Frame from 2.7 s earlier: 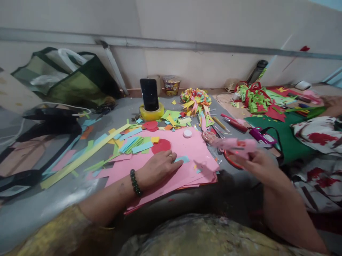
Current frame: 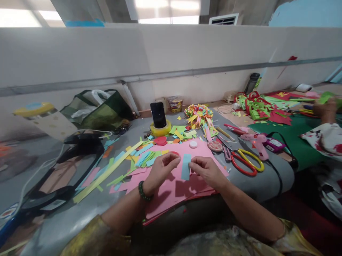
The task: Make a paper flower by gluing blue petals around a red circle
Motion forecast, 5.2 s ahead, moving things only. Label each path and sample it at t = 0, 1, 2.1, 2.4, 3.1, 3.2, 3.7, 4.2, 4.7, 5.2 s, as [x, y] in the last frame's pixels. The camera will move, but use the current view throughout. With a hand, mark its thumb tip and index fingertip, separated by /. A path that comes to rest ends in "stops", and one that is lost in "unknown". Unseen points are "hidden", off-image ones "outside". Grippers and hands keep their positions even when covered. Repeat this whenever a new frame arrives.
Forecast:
blue paper petal strip: [186, 166] [185, 163] [187, 167] [197, 156] [187, 154] stops
left hand: [183, 159]/[181, 164] [187, 163]/[186, 167] [189, 169]/[189, 173] [157, 151]/[156, 152] [150, 149]/[146, 147] [150, 150]/[147, 148] [148, 150]/[148, 151] [154, 145]/[153, 140] [134, 138]/[135, 138] unknown
right hand: [186, 163]/[191, 172] [185, 162]/[191, 167] [186, 165]/[189, 153] [194, 155]/[195, 144] [179, 142]/[178, 144] [172, 138]/[169, 141] [147, 142]/[147, 137] [166, 138]/[171, 141] [184, 142]/[186, 149] [185, 137]/[182, 141]

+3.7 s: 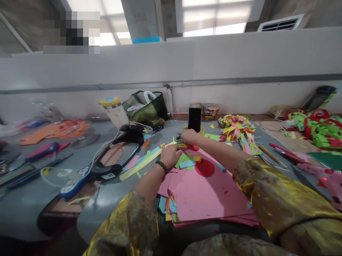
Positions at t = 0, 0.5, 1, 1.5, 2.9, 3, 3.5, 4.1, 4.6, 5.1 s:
red paper circle cutouts: [192, 147] [192, 147] [192, 147] [192, 147] [192, 147] [192, 147] [192, 147] [182, 142] stops
left hand: [180, 151]/[179, 151] [188, 147]/[187, 142] [172, 137]/[172, 137] unknown
right hand: [179, 142]/[180, 138] [204, 144]/[207, 148] [220, 152]/[221, 160] [221, 147]/[216, 151] [220, 165]/[216, 162] [220, 166]/[217, 164] [207, 147]/[208, 150] [195, 140]/[190, 140] [198, 144]/[192, 145] [211, 145]/[216, 150]

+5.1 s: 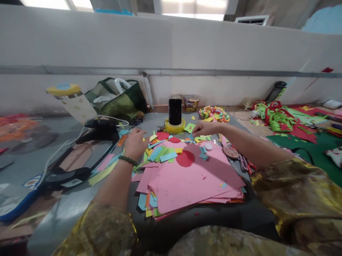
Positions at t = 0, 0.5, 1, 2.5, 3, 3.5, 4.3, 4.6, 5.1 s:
left hand: [147, 136]/[146, 133] [147, 136]/[145, 133] [147, 137]/[146, 134] [187, 149]/[187, 155] [186, 149]/[187, 153] [179, 148]/[183, 151] [177, 150]/[182, 155] [179, 149]/[183, 153] [197, 153]/[197, 150]
right hand: [192, 137]/[197, 141] [192, 136]/[188, 136] [171, 138]/[171, 138] [196, 148]/[199, 147] [213, 148]/[215, 150] [198, 138]/[192, 139] [199, 149]/[196, 150] [207, 151]/[209, 150] [210, 150]/[212, 149]

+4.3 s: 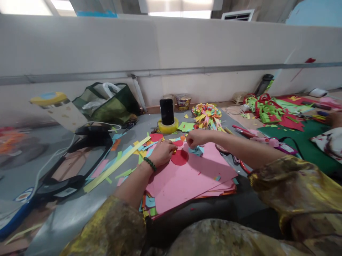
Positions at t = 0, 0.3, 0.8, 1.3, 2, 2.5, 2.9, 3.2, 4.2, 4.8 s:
folded blue paper petal: [191, 150] [191, 150] [194, 147] [195, 143] [179, 134] [173, 136] [169, 130] [170, 132] [184, 137] [184, 139]
left hand: [172, 150]/[176, 154] [172, 149]/[177, 152] [191, 151]/[191, 148] [195, 145]/[188, 144] [180, 138]/[176, 138] [175, 138]/[172, 139] [172, 132]/[168, 135] [172, 134]/[168, 137] [184, 142]/[181, 146] [161, 138]/[159, 144]
right hand: [193, 147]/[190, 148] [200, 148]/[202, 147] [203, 146]/[205, 146] [197, 147]/[198, 142] [202, 147]/[200, 150] unknown

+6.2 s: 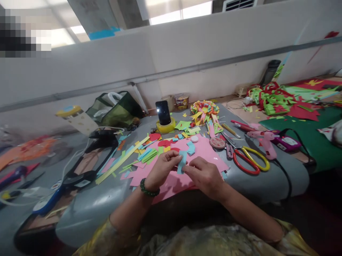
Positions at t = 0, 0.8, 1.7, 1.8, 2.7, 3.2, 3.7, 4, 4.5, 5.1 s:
pink hot glue gun: [264, 139] [260, 137] [202, 166] [203, 168] [246, 150] [267, 142] [266, 145] stops
blue paper petal strip: [182, 161] [185, 170] [184, 171] [184, 171] [140, 150] [164, 163] [193, 174] [190, 176] [194, 180] [193, 183]
left hand: [186, 155]/[181, 161] [179, 172]/[184, 177] [177, 173]/[185, 175] [177, 173]/[185, 175] [145, 158]/[143, 154] [167, 166]/[161, 170] [196, 177]/[192, 184] [193, 176]/[191, 187] [193, 183]/[198, 187] [192, 183]/[197, 188]
right hand: [187, 169]/[180, 171] [257, 143]/[261, 149] [202, 173]/[217, 185] [201, 173]/[216, 184] unknown

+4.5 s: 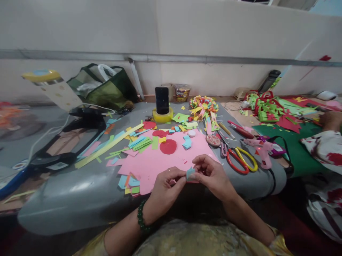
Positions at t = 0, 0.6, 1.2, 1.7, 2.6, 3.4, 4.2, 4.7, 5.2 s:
pink hot glue gun: [261, 147] [261, 147] [261, 147] [261, 147] [261, 147] [261, 147] [261, 146] [197, 158] [198, 160]
blue paper petal strip: [191, 174] [190, 177] [195, 151] [192, 147] stops
blue paper petal strip: hidden hidden hidden hidden [155, 145] [177, 169] [179, 161] stops
left hand: [189, 177]/[193, 181] [188, 177]/[192, 182] [150, 156]/[151, 153] [136, 143]/[137, 142] [151, 144]/[152, 150] [175, 164]/[176, 166] [175, 165]/[180, 168] [175, 165]/[179, 170] [174, 166]/[177, 172]
right hand: [186, 176]/[191, 164] [185, 175]/[191, 176] [194, 150]/[197, 153] [196, 140]/[195, 140] [184, 148]/[183, 151] [213, 152]/[211, 149] [245, 151]/[252, 159] [196, 165]/[208, 175] [196, 166]/[208, 174]

